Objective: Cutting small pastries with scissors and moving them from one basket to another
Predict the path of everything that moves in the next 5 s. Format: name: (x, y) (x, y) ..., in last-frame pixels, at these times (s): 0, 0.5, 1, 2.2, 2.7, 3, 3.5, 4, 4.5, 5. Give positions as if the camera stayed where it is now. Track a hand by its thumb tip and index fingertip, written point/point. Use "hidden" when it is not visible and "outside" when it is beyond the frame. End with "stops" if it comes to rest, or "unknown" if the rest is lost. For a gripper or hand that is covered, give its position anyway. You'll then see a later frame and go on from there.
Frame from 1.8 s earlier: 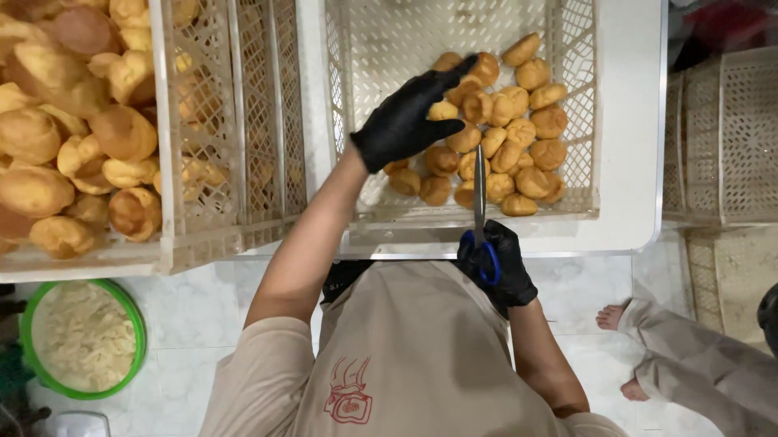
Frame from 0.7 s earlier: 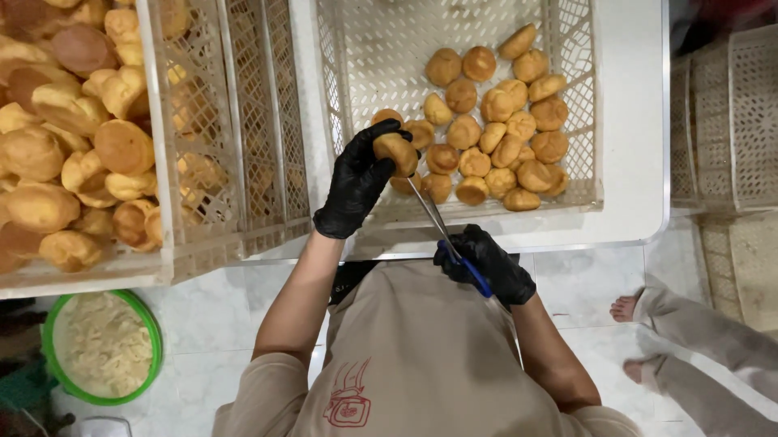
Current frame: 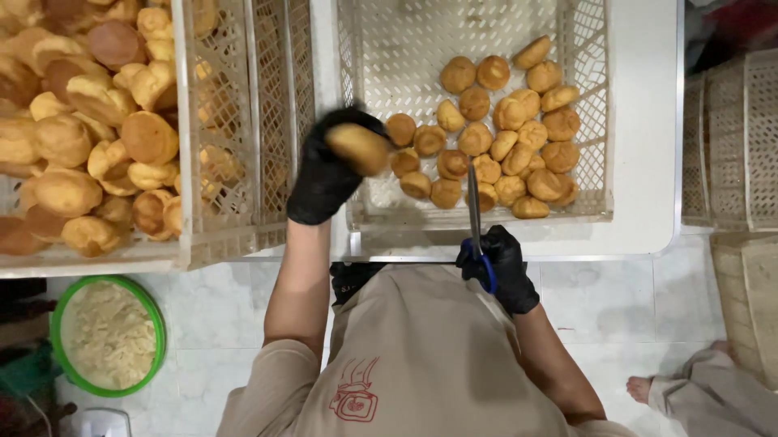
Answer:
blue-handled scissors: (477, 233) (492, 221) (477, 232) (497, 225) (485, 226) (458, 239) (453, 239) (451, 243) (450, 241) (484, 234)
small golden pastry: (457, 74) (459, 72) (456, 142) (155, 68) (137, 8) stops
small golden pastry: (400, 129) (400, 129) (400, 129) (400, 129) (403, 124) (432, 143) (427, 149) (444, 180) (444, 193) hidden
left hand: (370, 162)/(363, 112) (451, 92)/(469, 50) (462, 141)/(471, 102) (369, 96)/(293, 16) (406, 143)/(407, 102) (441, 166)/(423, 111) (442, 172)/(420, 122) (447, 200)/(440, 158) (445, 206)/(425, 142) (472, 74)/(445, 15)
right hand: (476, 234)/(488, 242) (501, 229)/(497, 245) (483, 225)/(474, 245) (464, 264)/(497, 249) (485, 227)/(492, 243) (447, 272)/(450, 254) (441, 263)/(445, 253) (448, 251)/(449, 253) (456, 246)/(455, 254) (449, 259)/(466, 257)

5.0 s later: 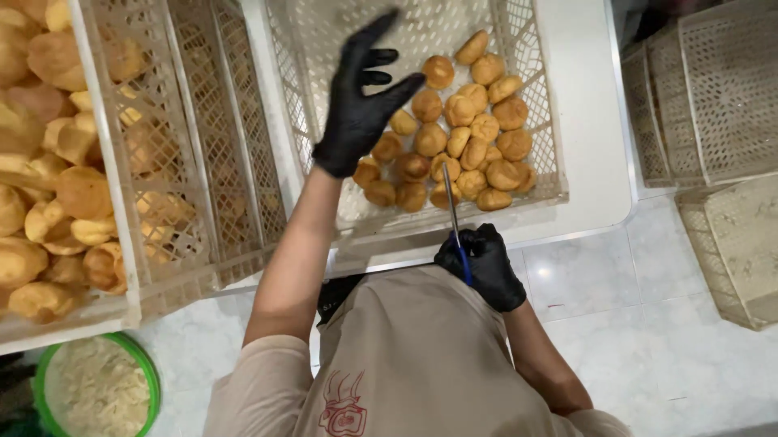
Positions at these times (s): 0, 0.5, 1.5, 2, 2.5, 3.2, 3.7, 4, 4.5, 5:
blue-handled scissors: (456, 232) (480, 218) (449, 233) (436, 242) (432, 240) (463, 218) (515, 213) (491, 205) (446, 229) (428, 232)
small golden pastry: (438, 72) (442, 62) (391, 162) (370, 155) (399, 189) hidden hidden hidden hidden hidden
small golden pastry: (472, 47) (472, 47) (472, 47) (472, 47) (472, 47) (472, 47) (483, 42) (483, 65) (391, 139) (406, 180)
left hand: (415, 80)/(379, 26) (451, 83)/(448, 40) (390, 166)/(378, 130) (368, 156)/(363, 123) (420, 197)/(415, 161) (428, 117)/(350, 10) (486, 62)/(482, 37) (493, 92)/(494, 32) (409, 162)/(377, 108) (410, 212)/(390, 136)
right hand: (425, 262)/(442, 257) (450, 244)/(469, 242) (433, 255)/(445, 243) (450, 222)/(427, 252) (436, 228)/(434, 248) (466, 233)/(473, 245) (517, 221)/(506, 230) (497, 210)/(492, 223) (456, 263)/(454, 269) (417, 256)/(421, 252)

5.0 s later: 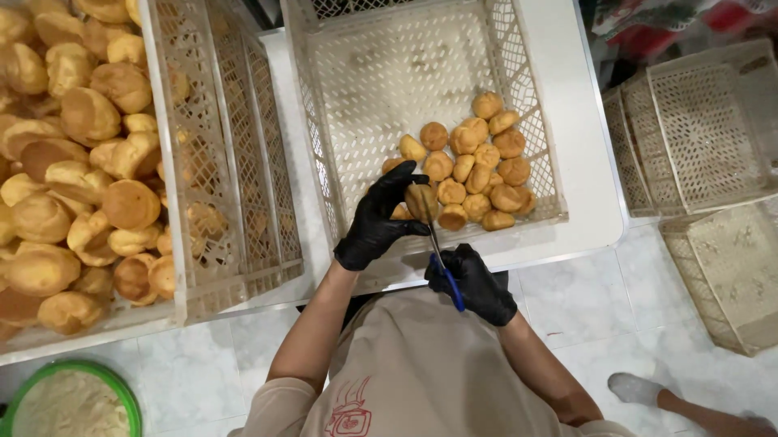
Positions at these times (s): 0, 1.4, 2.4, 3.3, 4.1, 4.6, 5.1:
blue-handled scissors: (438, 252) (453, 248) (432, 261) (472, 243) (451, 260) (449, 264) (444, 266)
small golden pastry: (394, 168) (413, 171) (417, 213) hidden hidden hidden hidden
small golden pastry: (382, 193) (382, 193) (382, 193) (375, 205) (420, 177) (428, 197) (429, 215)
left hand: (426, 231)/(407, 162) (411, 176)/(402, 150) (422, 225)/(420, 195) (381, 216)/(389, 190) (427, 180)/(425, 149) (450, 207)/(446, 174) (455, 228)/(450, 193)
right hand: (427, 276)/(431, 272) (446, 253)/(456, 257) (439, 255)/(437, 275) (456, 266)/(476, 268) (459, 255)/(453, 269) (451, 259)/(447, 271) (446, 293)/(461, 278)

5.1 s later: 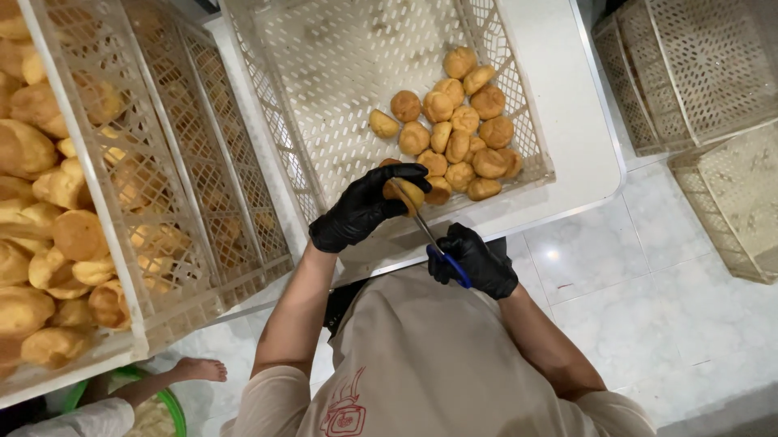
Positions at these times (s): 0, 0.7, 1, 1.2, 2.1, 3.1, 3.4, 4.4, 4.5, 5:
blue-handled scissors: (433, 242) (459, 216) (459, 213) (453, 222) (434, 233) (469, 208) (469, 207) (436, 240) (437, 239) (461, 227)
small pale yellow pastry: (383, 123) (386, 119) (386, 129) (397, 129) (407, 183) hidden hidden hidden hidden hidden
small golden pastry: (406, 106) (406, 106) (406, 106) (406, 106) (406, 106) (403, 102) (412, 119) (404, 202) (394, 201) hidden
left hand: (430, 204)/(423, 167) (396, 122)/(385, 91) (395, 142)/(389, 103) (412, 152)/(400, 100) (419, 208)/(395, 136) (408, 118)/(408, 79) (426, 136)/(426, 95) (410, 215)/(416, 183) (395, 210)/(402, 177) (409, 162)/(403, 112)
right hand: (437, 269)/(452, 251) (466, 214)/(468, 232) (461, 216)/(473, 229) (441, 232)/(455, 237) (430, 247)/(447, 238) (458, 215)/(473, 221) (459, 209)/(466, 220) (441, 236)/(448, 247) (438, 240)/(447, 246) (450, 238)/(459, 241)

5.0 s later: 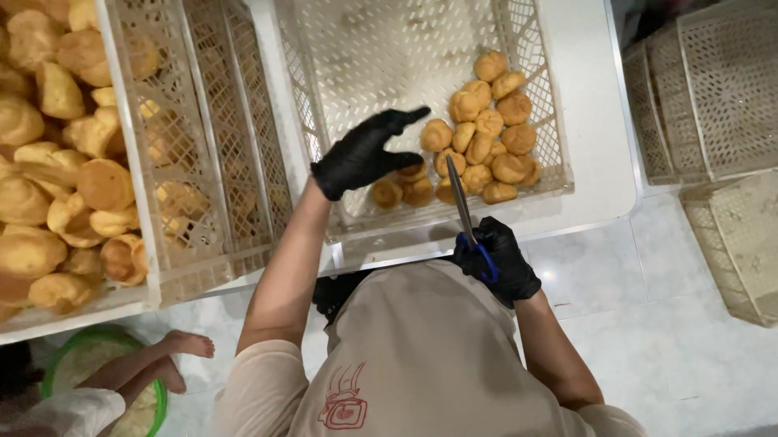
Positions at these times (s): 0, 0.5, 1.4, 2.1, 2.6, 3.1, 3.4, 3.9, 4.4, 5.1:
blue-handled scissors: (469, 232) (471, 225) (438, 237) (432, 234) (430, 237) (457, 228) (458, 227) (458, 228) (444, 237) (432, 242)
small browned pastry: (411, 169) (416, 160) (388, 149) (410, 180) (405, 188) (319, 161) hidden hidden hidden hidden
small golden pastry: (387, 193) (387, 193) (387, 193) (387, 193) (387, 193) (387, 193) (393, 190) (407, 169) (388, 157) (405, 193)
left hand: (428, 160)/(428, 111) (422, 179)/(424, 139) (404, 178)/(373, 119) (421, 198)/(406, 148) (403, 183)/(413, 162) (365, 186)/(369, 142) (403, 204)/(410, 164) (403, 174)/(409, 144) (389, 157)/(389, 126) (410, 200)/(425, 182)
right hand: (457, 241)/(466, 245) (459, 239)/(470, 240) (425, 272)/(428, 254) (422, 248)/(430, 249) (432, 237)/(440, 248) (457, 229)/(458, 241) (439, 248)/(459, 241) (444, 243)/(451, 238) (455, 225)/(443, 243) (437, 224)/(423, 251)

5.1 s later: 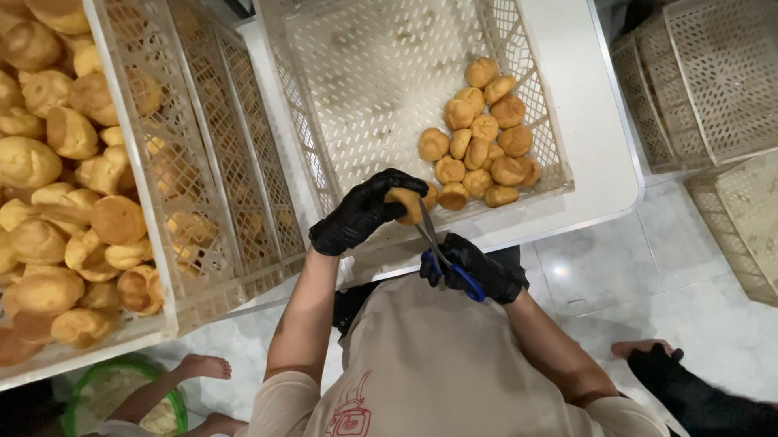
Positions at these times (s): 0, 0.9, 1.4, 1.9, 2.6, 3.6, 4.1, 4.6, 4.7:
blue-handled scissors: (436, 249) (469, 227) (503, 215) (473, 225) (461, 228) (457, 226) (455, 231) (447, 236) (447, 237)
small golden pastry: (458, 113) (473, 103) (453, 109) (446, 128) (465, 181) hidden hidden hidden hidden
small golden pastry: (433, 144) (433, 144) (398, 161) (354, 126) (354, 126) (351, 130) (418, 150) (398, 149) (397, 150)
left hand: (409, 211)/(423, 191) (485, 124)/(488, 76) (457, 118)/(459, 96) (433, 126)/(438, 92) (465, 183)/(476, 159) (355, 144)/(353, 110) (414, 158)/(423, 121) (397, 155)/(402, 125) (395, 155)/(402, 125)
right hand: (440, 230)/(428, 258) (474, 229)/(487, 243) (507, 220)/(514, 234) (486, 218)/(481, 226) (461, 230)/(472, 238) (456, 231)/(470, 237) (452, 230)/(460, 235) (447, 240)/(454, 244) (445, 242)/(451, 244)

